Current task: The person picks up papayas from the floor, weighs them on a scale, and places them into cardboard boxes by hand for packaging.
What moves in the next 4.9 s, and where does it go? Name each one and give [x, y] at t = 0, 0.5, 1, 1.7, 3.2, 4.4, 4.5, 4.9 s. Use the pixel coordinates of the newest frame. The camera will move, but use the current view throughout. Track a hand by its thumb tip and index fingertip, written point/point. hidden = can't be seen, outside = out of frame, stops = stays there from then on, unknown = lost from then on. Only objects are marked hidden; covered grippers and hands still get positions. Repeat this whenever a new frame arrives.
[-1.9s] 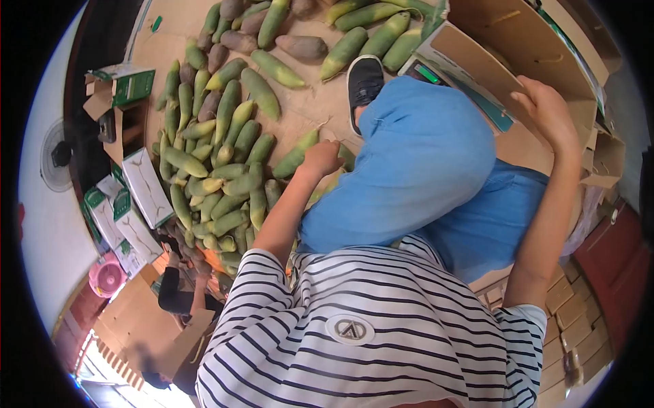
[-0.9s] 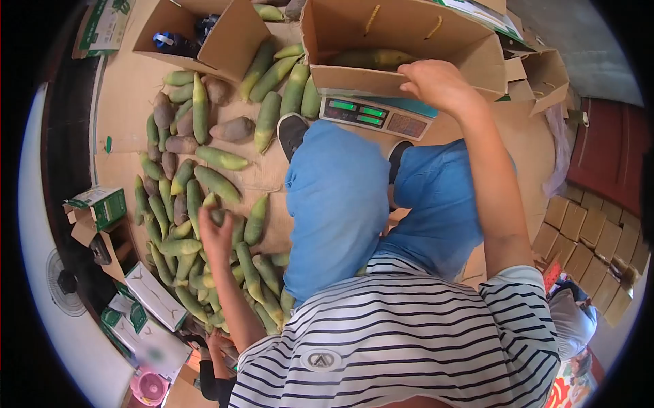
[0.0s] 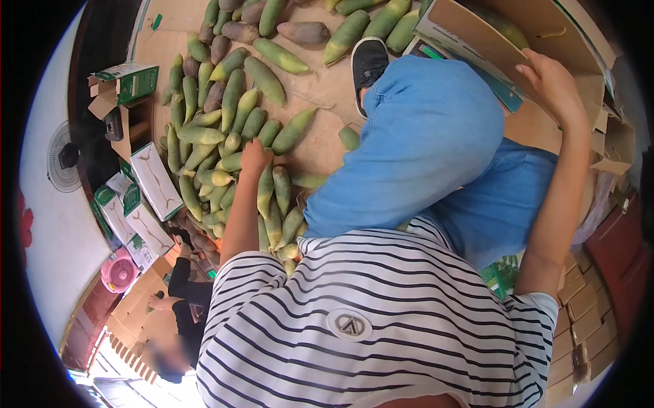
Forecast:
cardboard box with yellow handles: hidden [554, 270] [554, 270] [554, 270] [605, 199] [598, 194] stops
green papaya: hidden [260, 190] [300, 60] [500, 20] stops
left hand: [270, 151]/[256, 142] [279, 184]/[272, 175] [332, 94]/[314, 64] [530, 159]/[542, 129] [532, 144]/[543, 111] [409, 112]/[413, 88] [314, 121]/[308, 105] [297, 188]/[284, 176]
right hand: [520, 67]/[526, 53] [521, 70]/[525, 62] [520, 70]/[520, 67] [522, 76]/[519, 68] [581, 173]/[590, 174] [532, 67]/[537, 42] [529, 69]/[532, 49] [520, 61]/[525, 45]

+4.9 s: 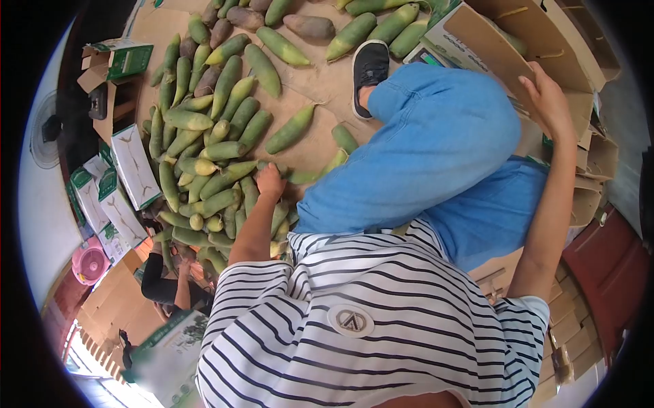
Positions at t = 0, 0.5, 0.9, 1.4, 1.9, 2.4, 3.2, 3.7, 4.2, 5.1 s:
green papaya: [271, 171] outside [514, 49] [514, 49] [514, 49] [514, 49] hidden hidden hidden hidden
green papaya with thin tail: [290, 129] [290, 129] [296, 124] [301, 121] [324, 84] [563, 52] hidden hidden hidden [515, 51]
green papaya: hidden hidden hidden hidden hidden hidden hidden [221, 136] [322, 107] hidden
left hand: [284, 183]/[271, 169] [407, 2]/outside [410, 12]/outside [298, 140]/[288, 126] [335, 95]/[317, 82] [517, 25]/outside [228, 160]/[218, 149] [227, 131]/[224, 123] [315, 101]/[308, 90] [288, 102]/[278, 98]
right hand: [522, 76]/[527, 63] [524, 80]/[531, 75] [523, 81]/[531, 77] [522, 80]/[531, 77] [524, 83]/[532, 80] [525, 85]/[532, 85] [519, 75]/[529, 74] [518, 76]/[527, 72] stops

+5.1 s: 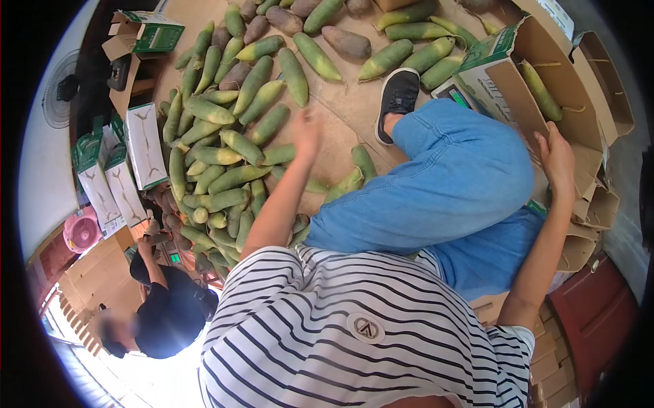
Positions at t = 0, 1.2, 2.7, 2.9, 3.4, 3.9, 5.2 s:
cardboard box with yellow handles: [531, 97] [531, 97] [531, 97] [531, 97] [536, 102] [530, 101] [504, 241]
long yellow-green papaya: [542, 84] [542, 84] [542, 84] [542, 84] [542, 84] [542, 84] [552, 252]
green papaya: hidden [305, 120] [575, 116] [575, 117] [570, 126] [570, 126] [533, 281]
left hand: [316, 116]/[307, 109] [304, 122]/[312, 124] [498, 171]/[518, 144] [563, 187]/[591, 169] [551, 125]/[555, 119] [535, 122]/[534, 122] [518, 278]/[515, 276]
right hand: [539, 133]/[548, 126] [539, 137]/[548, 138] [577, 144]/[576, 139] [578, 144]/[577, 140] [591, 150]/[592, 141] [601, 125]/[608, 114] [533, 297]/[535, 298]

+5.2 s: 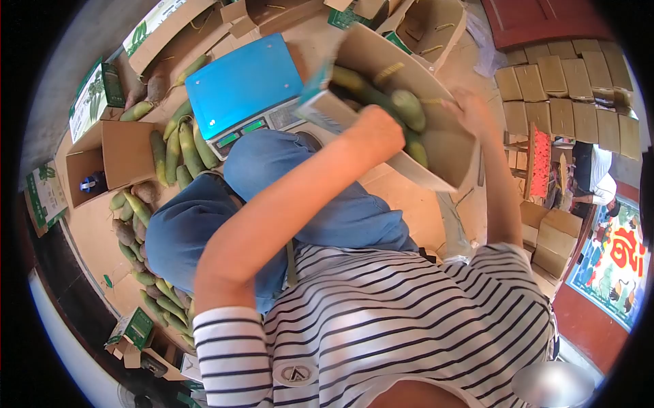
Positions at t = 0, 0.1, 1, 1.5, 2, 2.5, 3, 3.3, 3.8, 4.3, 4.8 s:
cardboard box with yellow handles: [393, 107] [422, 130] [462, 174] [462, 174] [462, 174] [462, 174] hidden hidden hidden hidden hidden
cardboard box with yellow handles: [421, 33] [421, 33] [421, 33] [406, 83] [402, 88] [242, 48] [225, 73] stops
long yellow-green papaya: [358, 86] [394, 99] hidden hidden hidden hidden hidden hidden hidden hidden hidden
green papaya: [409, 109] [437, 134] hidden hidden hidden hidden hidden hidden hidden hidden hidden
left hand: [382, 144]/[378, 147] [406, 147]/[404, 148] [268, 106]/[258, 97] [251, 121]/[238, 112] [253, 129]/[239, 124] [214, 116]/[203, 100] [209, 107]/[199, 98] [189, 90]/[172, 88] [106, 175]/[95, 172] [254, 296]/[249, 293] [225, 278]/[215, 274]
right hand: [445, 103]/[452, 98] [469, 132]/[474, 127] [438, 76]/[441, 68] [364, 103]/[366, 94] [418, 103]/[420, 98] [236, 81]/[230, 79] [207, 120]/[194, 104] [188, 114]/[180, 95] [202, 131]/[207, 111] [211, 116]/[209, 100] [212, 115]/[212, 96]

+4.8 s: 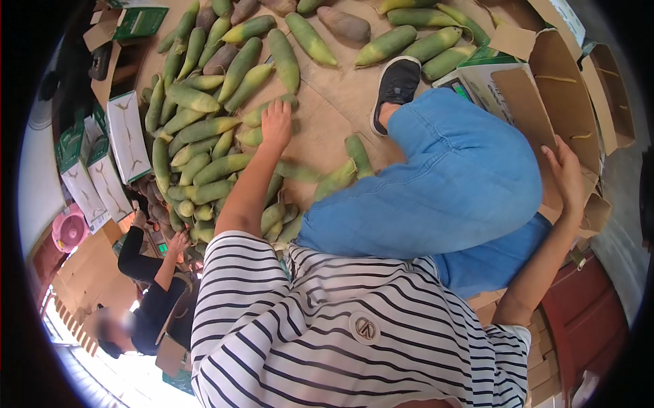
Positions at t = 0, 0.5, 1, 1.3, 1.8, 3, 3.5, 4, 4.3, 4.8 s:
cardboard box with yellow handles: hidden hidden hidden hidden hidden [526, 294] [526, 294] [526, 294] [526, 294] [511, 281]
green papaya: [270, 110] [285, 113] [456, 47] [601, 133] hidden hidden hidden hidden hidden hidden
green papaya: hidden hidden hidden [275, 147] [275, 147] [289, 135] [523, 61] [517, 95] stops
left hand: [284, 119]/[285, 104] [299, 121]/[301, 103] [459, 89]/[417, 9] [586, 130]/[587, 92] [328, 157]/[323, 140] [302, 151]/[292, 135] [580, 145]/[612, 130] [545, 228]/[569, 211] [543, 221]/[565, 202] unknown
right hand: [545, 147]/[553, 136] [547, 148]/[552, 137] [548, 153]/[552, 141] [546, 156]/[551, 148] [546, 156]/[549, 144] [545, 154]/[548, 146] [542, 156]/[543, 149] [547, 158]/[543, 149] [580, 259]/[591, 254] [496, 289]/[495, 286]

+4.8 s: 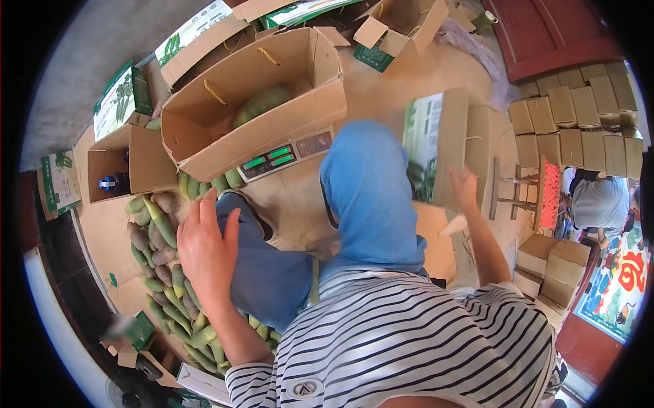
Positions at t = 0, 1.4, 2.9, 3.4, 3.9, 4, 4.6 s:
cardboard box with yellow handles: [447, 148] [399, 78] stops
green papaya with thin tail: hidden hidden [202, 276] [209, 125] [225, 118] stops
green papaya: hidden hidden hidden hidden [285, 333] [285, 333] [280, 320]
right hand: [452, 169]/[453, 167] [251, 322]/[229, 312] [248, 136]/[245, 123] stops

